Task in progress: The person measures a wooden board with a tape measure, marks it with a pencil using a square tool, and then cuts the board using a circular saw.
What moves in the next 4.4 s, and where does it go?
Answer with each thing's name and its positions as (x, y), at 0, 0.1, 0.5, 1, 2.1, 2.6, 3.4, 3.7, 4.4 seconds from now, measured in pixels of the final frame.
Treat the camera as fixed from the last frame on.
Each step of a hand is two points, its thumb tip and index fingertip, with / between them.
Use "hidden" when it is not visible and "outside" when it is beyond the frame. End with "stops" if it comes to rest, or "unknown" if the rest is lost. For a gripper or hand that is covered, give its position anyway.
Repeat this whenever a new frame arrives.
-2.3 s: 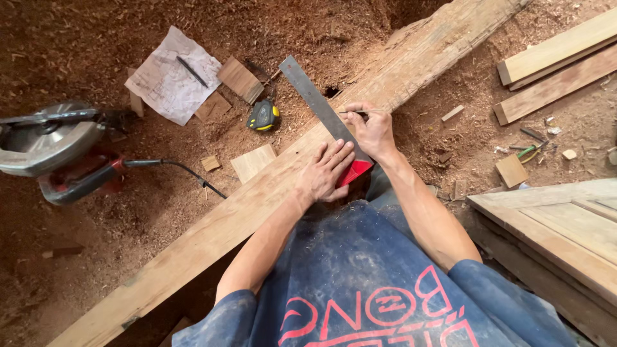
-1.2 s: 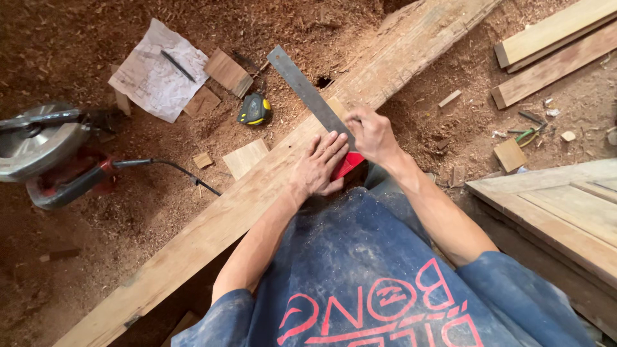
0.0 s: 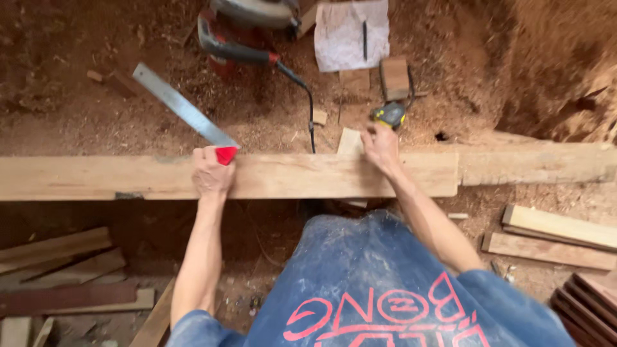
metal try square with red handle: (193, 118) (196, 116) (210, 132) stops
red circular saw: (249, 27) (249, 27) (249, 27) outside (611, 290) (535, 278) (507, 265) stops
long pale wooden board: (217, 177) (217, 177) (215, 177) (216, 189) (253, 180) (275, 181) (304, 185) stops
left hand: (231, 155)/(217, 152) (232, 149)/(213, 142) (309, 201)/(328, 154) (295, 200)/(325, 172) (317, 199)/(343, 169) (406, 194)/(402, 161) (435, 215)/(422, 165) stops
right hand: (363, 133)/(367, 125) (365, 142)/(370, 135) (283, 87)/(286, 56) (256, 27)/(235, 1) (608, 317)/outside (560, 339)/(560, 307) (596, 309)/(539, 293) stops

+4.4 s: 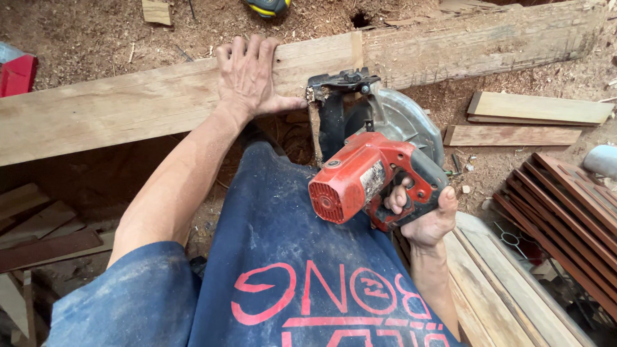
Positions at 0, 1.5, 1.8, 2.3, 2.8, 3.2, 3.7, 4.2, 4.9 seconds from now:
red circular saw: (376, 154) (376, 155) (375, 154) (376, 155) (375, 155) (374, 154) (370, 151) (369, 148) (370, 142)
long pale wooden board: (164, 100) (165, 101) (166, 100) (166, 100) (165, 100) (161, 102) (157, 103) (156, 104) (152, 108)

